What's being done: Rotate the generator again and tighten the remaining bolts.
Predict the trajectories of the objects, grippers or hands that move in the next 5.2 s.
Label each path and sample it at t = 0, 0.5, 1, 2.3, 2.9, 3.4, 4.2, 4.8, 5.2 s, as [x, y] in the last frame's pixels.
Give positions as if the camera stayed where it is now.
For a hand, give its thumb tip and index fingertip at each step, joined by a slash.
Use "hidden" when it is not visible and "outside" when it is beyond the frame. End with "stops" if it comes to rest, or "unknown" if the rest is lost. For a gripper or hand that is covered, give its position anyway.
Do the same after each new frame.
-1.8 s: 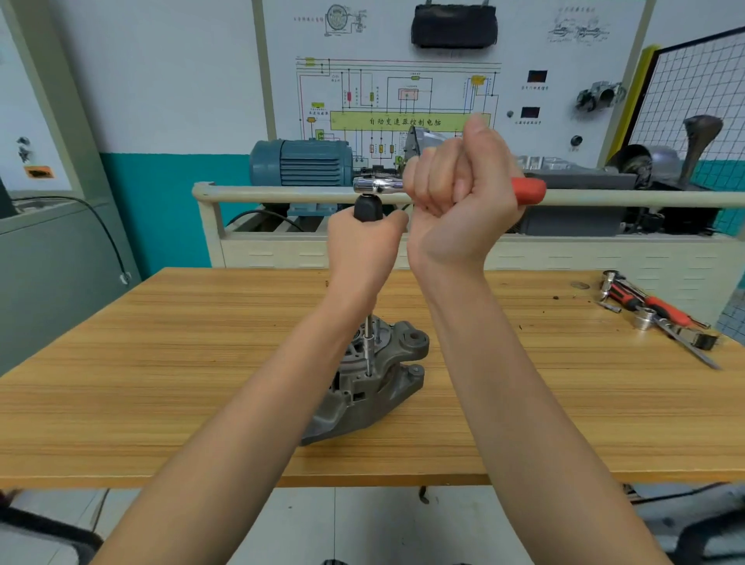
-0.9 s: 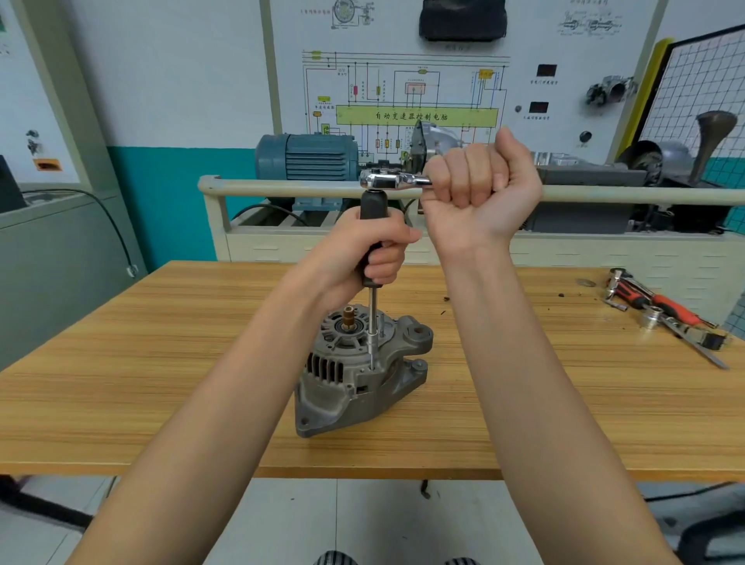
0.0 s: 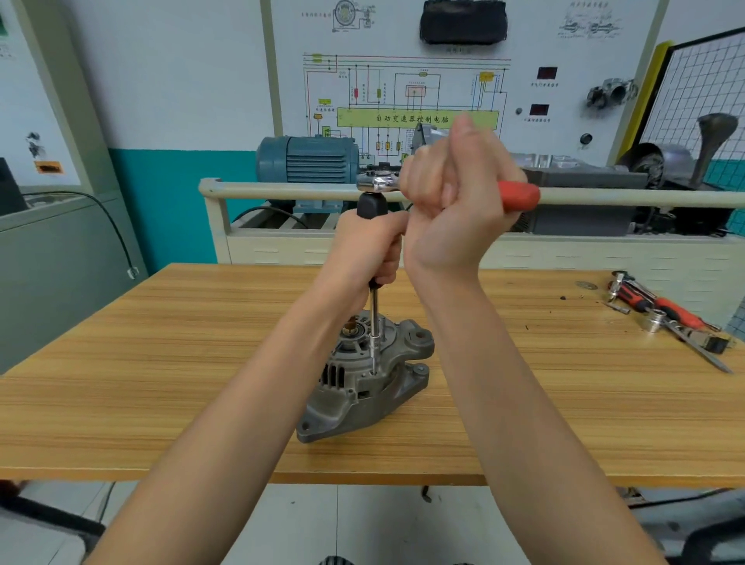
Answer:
red-handled ratchet wrench with black socket extension: [377, 184] [371, 186] [354, 155] [323, 278] [326, 280] [330, 279] [337, 277] [358, 293] [353, 291]
long steel bolt: hidden hidden hidden [372, 341] [511, 360] [497, 373] [495, 367] stops
left hand: [410, 234]/[386, 233] [408, 240]/[377, 241] [397, 206]/[360, 209] [356, 297]/[315, 316] [358, 303]/[315, 317] [361, 304]/[316, 315] [367, 307]/[322, 310] [372, 305]/[335, 322] [371, 301]/[332, 315]
right hand: [443, 124]/[446, 191] [475, 124]/[491, 199] [451, 91]/[472, 125] [373, 314]/[366, 316] [513, 366]/[514, 363] [501, 380]/[496, 367] [391, 325]/[384, 292] [417, 310]/[410, 290] [408, 331]/[396, 321]

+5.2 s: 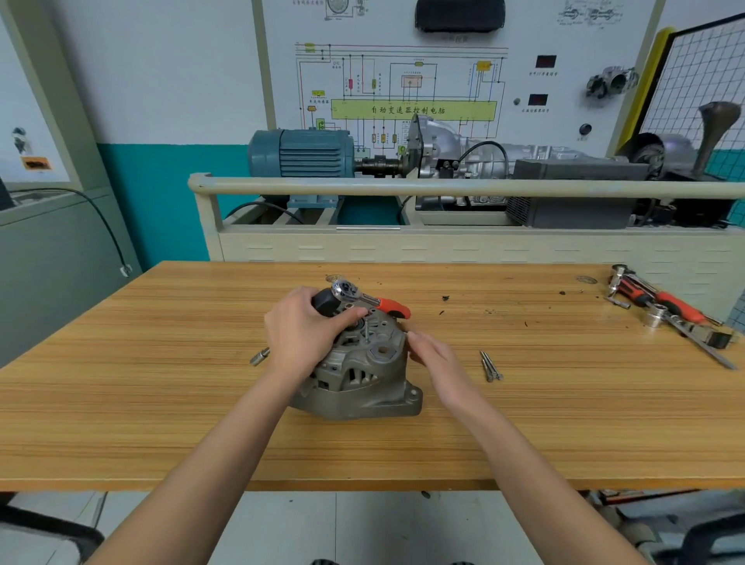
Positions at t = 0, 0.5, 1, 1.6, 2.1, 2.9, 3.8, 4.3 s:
grey metal generator (alternator): [360, 368] [360, 366] [362, 364] [372, 370] [382, 364] [392, 367] stops
red-handled ratchet wrench with black socket extension: [346, 290] [338, 283] [337, 275] [356, 290] [345, 268] [362, 162] [376, 202] [396, 209]
left hand: [365, 301]/[324, 315] [358, 294]/[326, 317] [370, 307]/[348, 312] [346, 293]/[331, 318] [345, 298]/[329, 303] [386, 197]/[364, 215] [398, 236]/[384, 248] [412, 241]/[398, 258]
right hand: [403, 331]/[391, 321] [389, 308]/[383, 304] [391, 322]/[398, 308] [380, 312]/[382, 302] [391, 315]/[393, 299] [457, 206]/[456, 167] [486, 197]/[480, 181] [508, 211]/[505, 201]

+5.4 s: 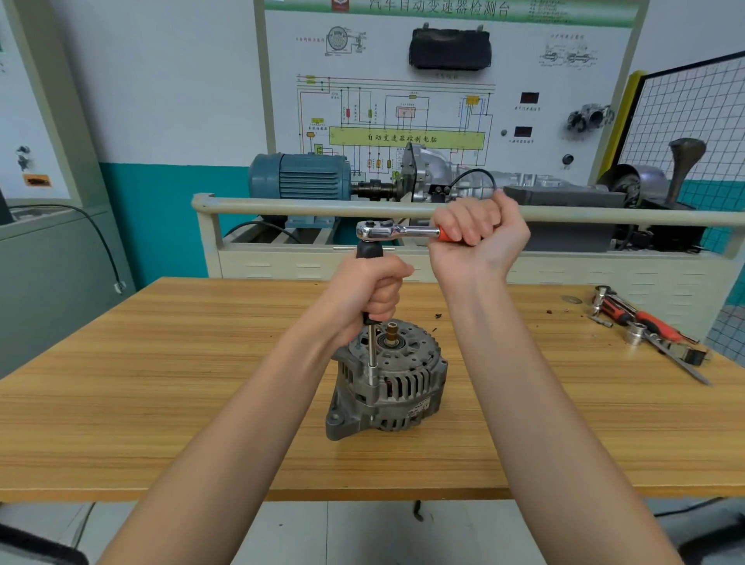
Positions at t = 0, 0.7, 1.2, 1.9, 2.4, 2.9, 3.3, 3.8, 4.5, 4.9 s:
left hand: [413, 273]/[373, 282] [410, 264]/[377, 274] [417, 270]/[393, 273] [411, 271]/[389, 274] [419, 269]/[379, 282] [422, 271]/[391, 279] [410, 264]/[385, 274] [423, 265]/[387, 278] [426, 274]/[397, 280] [406, 265]/[383, 273]
right hand: [481, 189]/[496, 224] [476, 188]/[496, 219] [503, 185]/[515, 229] [510, 192]/[509, 251] [485, 195]/[507, 229] [498, 190]/[518, 227] [501, 189]/[514, 239] [470, 183]/[495, 216] [484, 182]/[508, 216] [503, 191]/[512, 241]

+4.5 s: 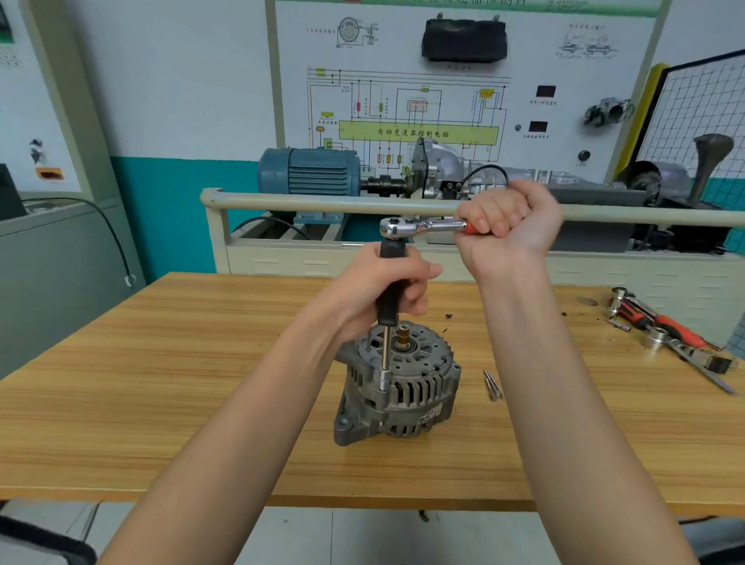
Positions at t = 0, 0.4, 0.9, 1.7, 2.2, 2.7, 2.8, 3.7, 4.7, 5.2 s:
left hand: [441, 276]/[411, 283] [420, 266]/[397, 275] [439, 267]/[398, 286] [431, 266]/[397, 284] [435, 259]/[409, 280] [431, 264]/[396, 283] [437, 267]/[403, 284] [437, 275]/[392, 294] [420, 266]/[388, 287] [426, 268]/[391, 284]
right hand: [505, 179]/[532, 216] [528, 189]/[539, 244] [496, 188]/[521, 223] [491, 187]/[517, 221] [492, 178]/[522, 211] [527, 180]/[547, 228] [505, 174]/[534, 212] [480, 179]/[510, 214] [510, 181]/[532, 228] [498, 180]/[523, 217]

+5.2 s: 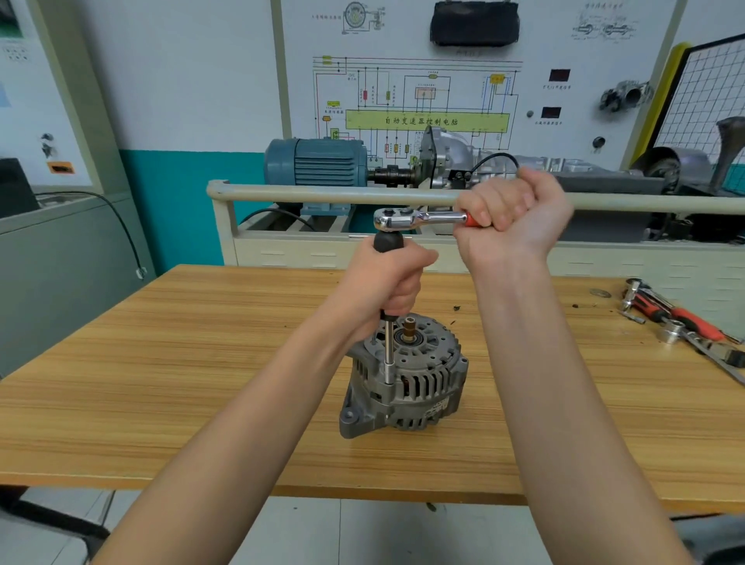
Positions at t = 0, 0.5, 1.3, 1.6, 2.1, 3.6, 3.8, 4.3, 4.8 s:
left hand: [433, 260]/[396, 276] [445, 269]/[415, 287] [446, 267]/[406, 281] [432, 261]/[408, 275] [447, 263]/[399, 283] [430, 253]/[399, 268] [433, 259]/[404, 273] [433, 258]/[406, 264] [456, 259]/[411, 281]
right hand: [508, 167]/[535, 205] [486, 167]/[520, 198] [478, 166]/[509, 196] [535, 175]/[555, 220] [492, 168]/[525, 205] [522, 166]/[548, 204] [521, 159]/[551, 197] [526, 168]/[548, 206] [493, 168]/[525, 202]

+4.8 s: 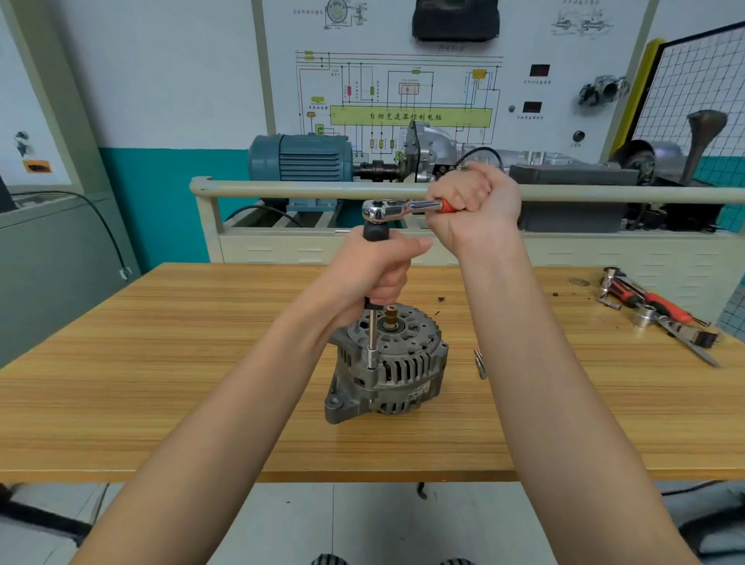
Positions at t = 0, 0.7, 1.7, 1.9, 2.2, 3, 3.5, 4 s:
red-handled ratchet wrench with black socket extension: [381, 211] [375, 210] [366, 207] [368, 206] [366, 205] [367, 205] [372, 207] [373, 207]
left hand: [431, 246]/[387, 267] [422, 254]/[375, 268] [415, 256]/[380, 267] [419, 248]/[369, 264] [408, 248]/[376, 257] [415, 252]/[378, 256] [405, 250]/[376, 258] [414, 248]/[370, 257]
right hand: [465, 159]/[494, 191] [469, 157]/[496, 190] [469, 149]/[493, 181] [448, 154]/[475, 185] [484, 143]/[502, 181] [482, 143]/[504, 176] [491, 151]/[512, 186] [460, 157]/[487, 187]

